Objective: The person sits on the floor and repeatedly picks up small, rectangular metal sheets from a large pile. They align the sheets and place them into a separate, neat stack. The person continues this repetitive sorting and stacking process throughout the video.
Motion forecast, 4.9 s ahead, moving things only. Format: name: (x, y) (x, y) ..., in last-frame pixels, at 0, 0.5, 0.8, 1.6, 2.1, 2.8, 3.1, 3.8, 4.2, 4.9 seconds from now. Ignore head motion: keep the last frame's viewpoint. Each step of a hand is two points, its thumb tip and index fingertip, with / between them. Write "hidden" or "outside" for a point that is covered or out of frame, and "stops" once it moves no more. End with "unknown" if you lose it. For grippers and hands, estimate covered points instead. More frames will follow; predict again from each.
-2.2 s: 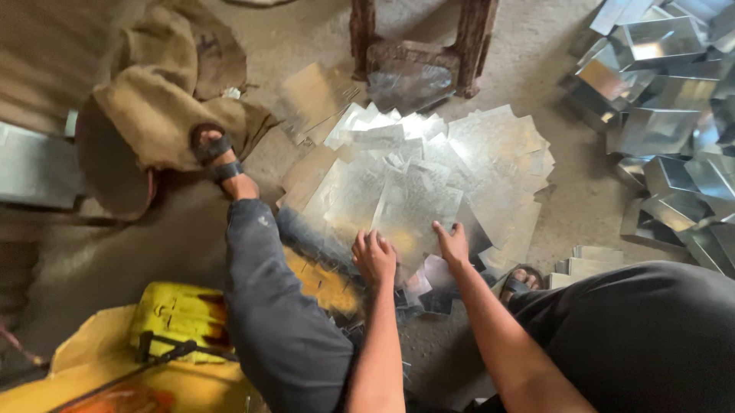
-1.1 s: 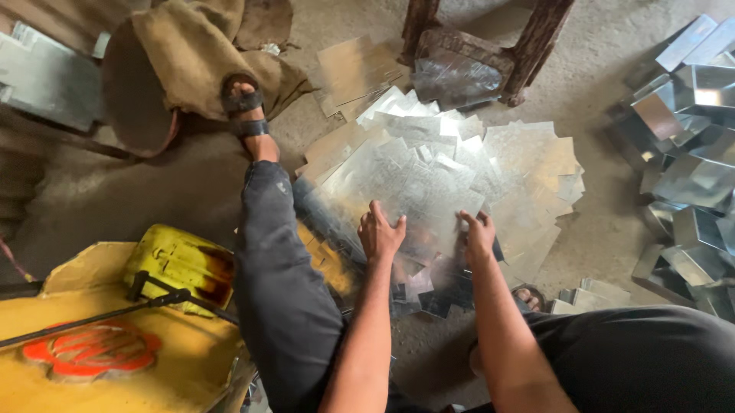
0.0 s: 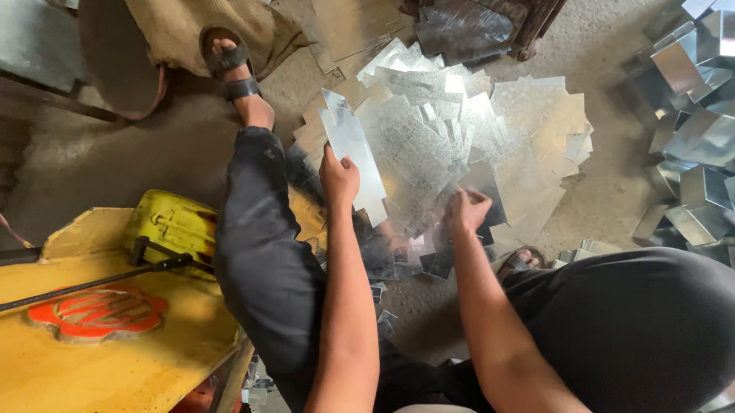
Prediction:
stack of notched metal sheets: (355, 155) (365, 170) (361, 156) (366, 166) (367, 177) (323, 204) (319, 208) (314, 215) (309, 206) (304, 208)
notched metal sheet: (419, 161) (424, 174) (426, 165) (382, 170) hidden hidden hidden hidden hidden hidden
left hand: (344, 159)/(336, 140) (353, 172)/(337, 148) (358, 159)/(348, 169) (371, 148)/(345, 134) (355, 173)/(334, 145) (306, 201)/(280, 180) (303, 208)/(279, 182) (297, 190)/(280, 182) (295, 198)/(282, 176) (290, 200)/(271, 179)
right hand: (455, 189)/(470, 191) (450, 180)/(461, 183) (461, 152)/(470, 151) (381, 152)/(389, 147) (425, 195)/(450, 185) (448, 183)/(461, 173) (418, 205)/(453, 172) (340, 194)/(337, 176) (367, 154)/(329, 107) (362, 143)/(333, 105)

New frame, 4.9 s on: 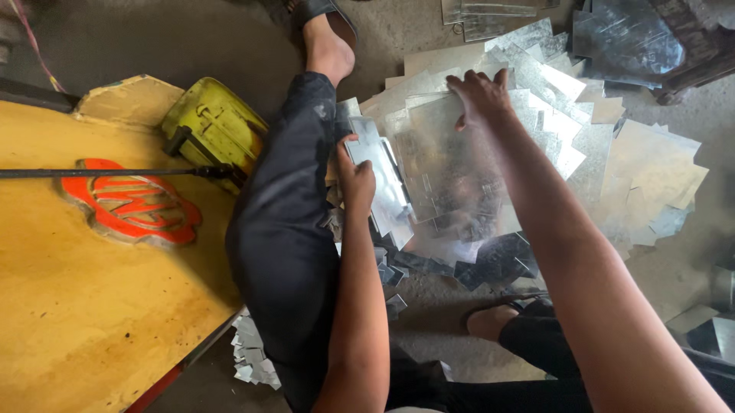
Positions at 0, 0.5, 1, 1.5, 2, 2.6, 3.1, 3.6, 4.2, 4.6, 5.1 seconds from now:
notched metal sheet: (450, 155) (457, 170) (401, 189) (405, 188) (417, 187) hidden hidden hidden hidden hidden hidden
notched metal sheet: hidden hidden hidden hidden hidden hidden (507, 126) (475, 143) hidden hidden hidden
notched metal sheet: hidden hidden hidden hidden hidden hidden hidden hidden hidden (495, 132) (533, 165)
left hand: (366, 165)/(358, 135) (368, 157)/(359, 141) (400, 156)/(372, 144) (388, 150)/(377, 139) (386, 170)/(382, 141) (377, 172)/(375, 142) (367, 164)/(361, 142) (359, 148)/(357, 143) (371, 160)/(360, 140) (370, 163)/(362, 139) (370, 153)/(365, 138)
right hand: (456, 130)/(445, 76) (478, 165)/(487, 159) (399, 195)/(413, 188) (409, 187)/(423, 200) (431, 190)/(431, 195) (435, 191)/(444, 133) (519, 150)/(567, 90) (513, 154)/(519, 139) (439, 169)/(469, 118) (499, 146)/(541, 81) (587, 173)/(606, 174)

